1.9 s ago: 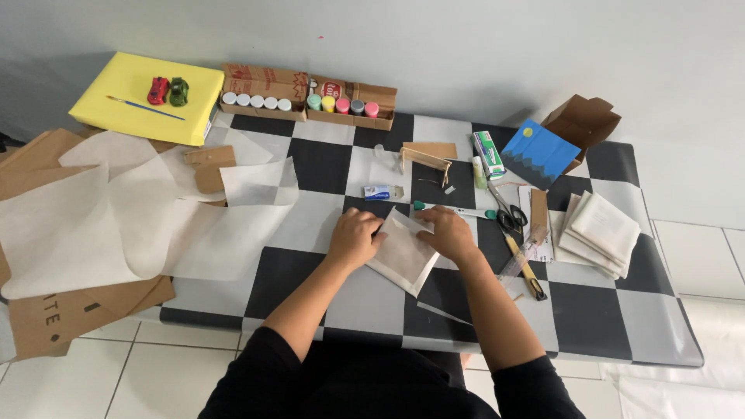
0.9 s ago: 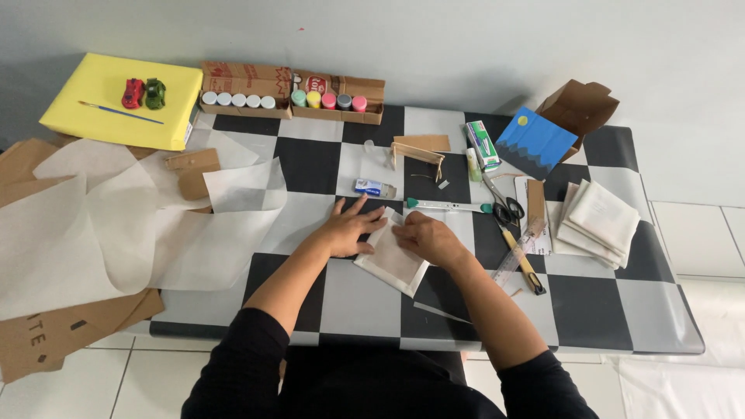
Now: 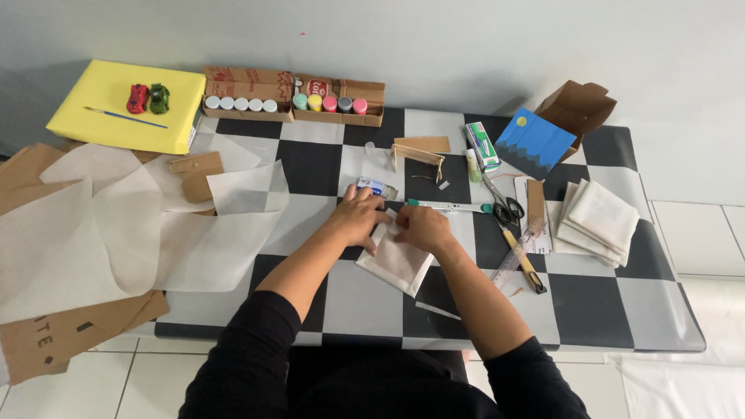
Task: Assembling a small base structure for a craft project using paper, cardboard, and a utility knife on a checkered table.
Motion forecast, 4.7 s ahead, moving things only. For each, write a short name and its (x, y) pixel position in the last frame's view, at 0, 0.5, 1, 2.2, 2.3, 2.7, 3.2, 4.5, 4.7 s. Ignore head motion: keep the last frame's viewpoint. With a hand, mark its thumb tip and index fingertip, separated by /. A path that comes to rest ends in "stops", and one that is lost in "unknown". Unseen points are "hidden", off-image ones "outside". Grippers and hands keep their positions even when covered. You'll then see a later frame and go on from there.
left hand: (377, 256)/(387, 223) (376, 259)/(392, 223) (381, 265)/(386, 218) (381, 265)/(385, 212) (382, 265)/(386, 211) (377, 262)/(376, 216) (376, 259)/(379, 250) (398, 266)/(398, 248) (402, 266)/(403, 254)
right hand: (395, 241)/(397, 224) (395, 242)/(397, 227) (390, 234)/(391, 221) (381, 221)/(385, 223) (380, 220)/(385, 223) (382, 220)/(386, 222) (384, 218)/(387, 222) (442, 243)/(442, 238) (440, 264)/(441, 249)

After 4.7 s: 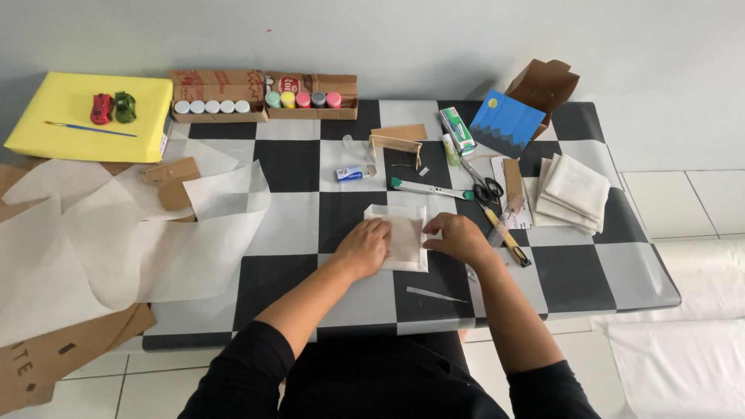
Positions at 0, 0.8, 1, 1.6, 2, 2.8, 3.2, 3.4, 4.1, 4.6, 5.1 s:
left hand: (390, 252)/(390, 240) (413, 249)/(412, 230) (410, 239)/(410, 227) (418, 230)/(410, 218) (420, 230)/(411, 220) (421, 226)/(419, 227) (417, 231)/(413, 232) (381, 218)/(385, 214) (373, 231)/(371, 221) (375, 221)/(375, 211) (373, 220)/(373, 211)
right hand: (426, 246)/(426, 231) (422, 229)/(422, 219) (422, 230)/(421, 217) (424, 230)/(420, 216) (423, 229)/(418, 218) (431, 226)/(425, 207) (424, 224)/(423, 218) (426, 225)/(426, 219) (426, 223)/(422, 218) stops

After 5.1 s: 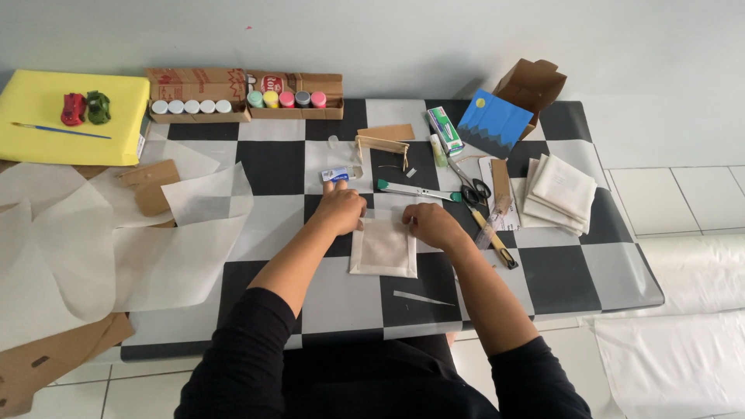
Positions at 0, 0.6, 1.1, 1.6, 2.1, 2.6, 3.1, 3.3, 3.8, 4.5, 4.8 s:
left hand: (360, 226)/(361, 216) (361, 226)/(360, 216) (361, 228)/(359, 218) (361, 231)/(361, 220) (358, 234)/(352, 218) (362, 233)/(362, 222) (361, 233)/(360, 220) (361, 233)/(359, 229) (364, 232)/(357, 239) (402, 272)/(379, 234) (399, 268)/(395, 235)
right hand: (413, 228)/(405, 222) (408, 235)/(403, 221) (410, 236)/(404, 222) (409, 237)/(401, 224) (408, 236)/(409, 210) (412, 235)/(410, 217) (410, 230)/(411, 221) (412, 230)/(412, 225) (416, 230)/(411, 229) (410, 267)/(412, 231) (409, 267)/(410, 231)

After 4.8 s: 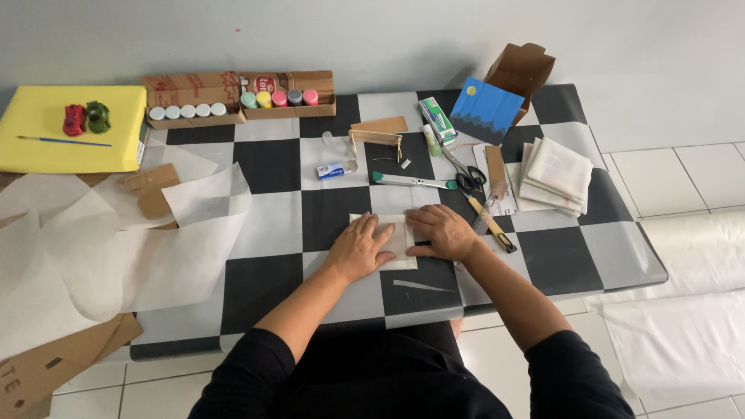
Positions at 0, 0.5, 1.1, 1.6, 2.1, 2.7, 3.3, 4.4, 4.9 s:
white paper-wrapped cardboard square: (388, 242) (385, 241) (382, 243) (349, 225) (349, 226) (349, 225) (350, 223) (342, 219) (343, 218)
green and silver stapler: (414, 182) (414, 182) (414, 182) (412, 180) (410, 192) (411, 193) (413, 191) (398, 191) (396, 188)
left hand: (395, 257)/(391, 225) (413, 259)/(396, 214) (410, 256)/(394, 223) (373, 236)/(367, 206) (375, 235)/(368, 207) (374, 235)/(367, 193) (375, 232)/(370, 198) (357, 219)/(357, 206) (356, 220)/(357, 206)
right hand: (405, 254)/(405, 219) (406, 251)/(402, 219) (407, 231)/(406, 223) (394, 196)/(385, 181) (386, 197)/(379, 189) (384, 201)/(378, 195) (385, 202)/(377, 193) (375, 202)/(381, 201) (369, 197)/(378, 197)

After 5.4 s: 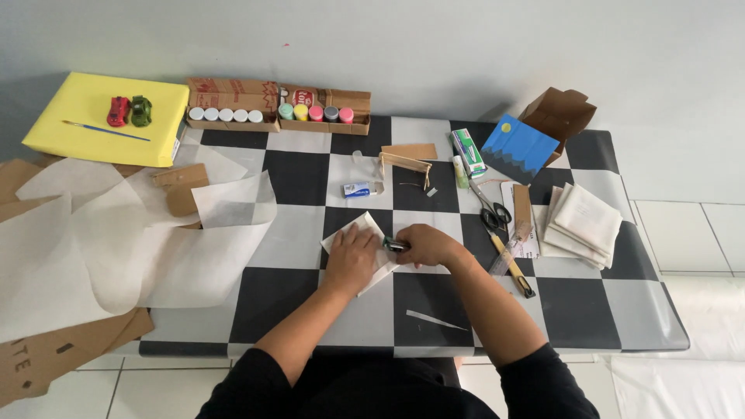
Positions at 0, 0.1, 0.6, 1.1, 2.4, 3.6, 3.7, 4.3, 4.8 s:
white paper-wrapped cardboard square: (361, 251) (363, 253) (365, 259) (359, 224) stops
green and silver stapler: (421, 249) (432, 241) (421, 229) (425, 239) (432, 239) (425, 233) (424, 233) (425, 232) (431, 232)
left hand: (373, 253)/(378, 239) (376, 262)/(383, 247) (391, 261)/(395, 244) (383, 242)/(387, 237) (388, 240)/(387, 238) (387, 231)/(384, 232) (387, 231)/(384, 232) (390, 234)/(387, 229) (390, 228)/(391, 224)
right hand: (397, 260)/(400, 254) (400, 243)/(408, 239) (391, 235)/(398, 230) (392, 243)/(401, 242) (403, 243)/(400, 230) (394, 242)/(390, 232) (396, 243)/(391, 231) (395, 245)/(390, 235) (400, 239)/(396, 228)

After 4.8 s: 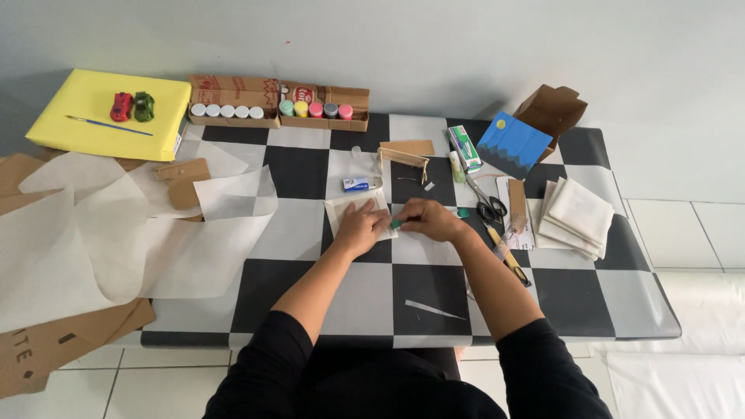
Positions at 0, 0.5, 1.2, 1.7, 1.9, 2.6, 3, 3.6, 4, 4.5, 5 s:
white paper-wrapped cardboard square: (360, 216) (362, 232) (379, 184) (367, 183) (367, 186) (376, 220) (384, 225) (397, 217) (433, 193) (582, 204) (584, 204)
green and silver stapler: (430, 218) (459, 217) (466, 216) stops
left hand: (389, 220)/(389, 217) (362, 210)/(349, 204) (347, 205)/(345, 175) (358, 210)/(356, 203) (357, 210)/(354, 202) (351, 193)/(350, 196) (359, 193)/(359, 198) (381, 212)/(377, 205) (391, 184)/(388, 186) (409, 193)/(407, 192) (389, 199)/(385, 195)
right hand: (399, 229)/(395, 219) (417, 215)/(418, 204) (405, 206)/(412, 187) (411, 195)/(403, 188) (396, 199)/(398, 193) (397, 194)/(396, 195) (404, 191)/(402, 196) (427, 190)/(422, 192) (459, 215)/(461, 211) (606, 233)/(613, 227) (560, 198)/(570, 188)

